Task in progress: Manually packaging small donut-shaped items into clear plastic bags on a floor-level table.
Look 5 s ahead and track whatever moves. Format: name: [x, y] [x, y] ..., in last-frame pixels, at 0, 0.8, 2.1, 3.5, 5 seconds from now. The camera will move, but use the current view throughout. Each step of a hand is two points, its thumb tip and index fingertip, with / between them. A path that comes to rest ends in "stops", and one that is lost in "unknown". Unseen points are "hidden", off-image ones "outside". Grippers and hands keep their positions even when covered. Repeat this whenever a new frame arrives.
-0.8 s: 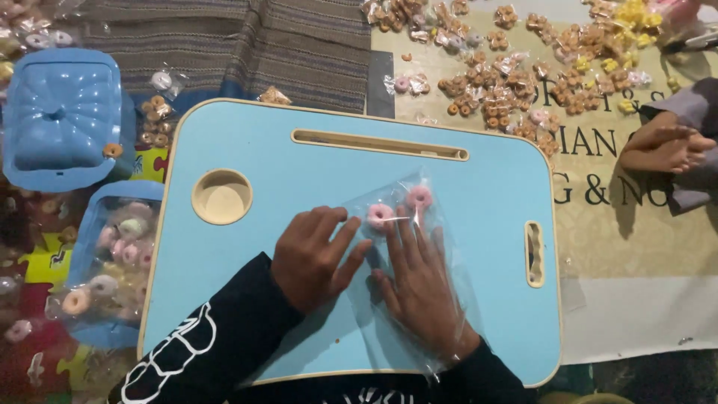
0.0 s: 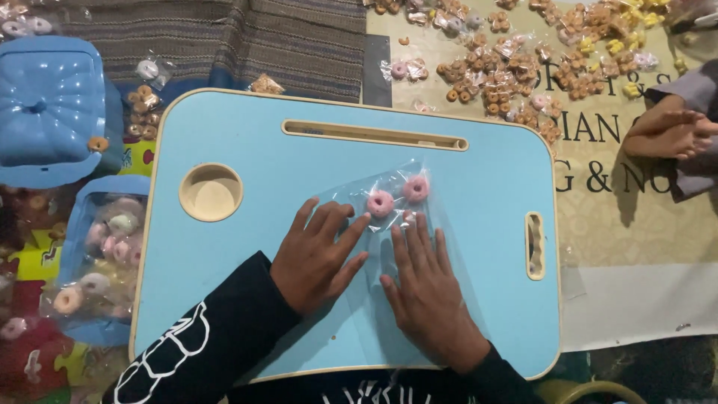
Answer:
wrapped pink donut: [379, 204] [381, 200] [378, 193] [378, 175] [378, 175]
wrapped pale green donuts: [123, 223] [123, 223] [123, 223] [131, 217] [277, 206]
left hand: [360, 253]/[364, 213] [365, 253]/[371, 209] [362, 254]/[371, 210] [130, 236]/[84, 207] [295, 225]/[287, 174]
right hand: [384, 279]/[394, 227] [380, 271]/[391, 223] [383, 274]/[408, 222] [485, 241]/[473, 231] [471, 255]/[464, 245]

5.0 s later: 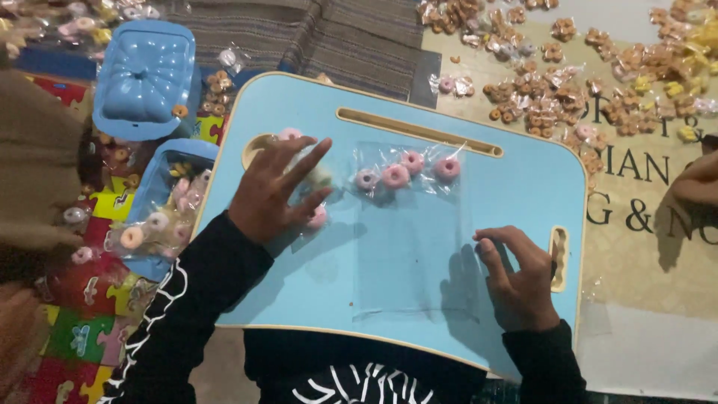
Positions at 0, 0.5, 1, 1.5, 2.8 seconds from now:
clear plastic bag: [411, 232] [411, 232] [411, 232] [427, 217] [410, 209]
wrapped pink donut: [395, 176] [395, 176] [434, 169] [482, 161] [403, 223]
wrapped pale lavender donut: [366, 178] [366, 178] [357, 177] [341, 175] [341, 175]
left hand: [329, 194]/[330, 146] [314, 172]/[320, 150] [351, 188]/[352, 176] [418, 297]/[417, 265] [420, 276]/[416, 272]
right hand: [484, 248]/[479, 240] [334, 386]/[338, 379] [391, 188]/[385, 173] [487, 174]/[478, 163] [414, 297]/[418, 284]

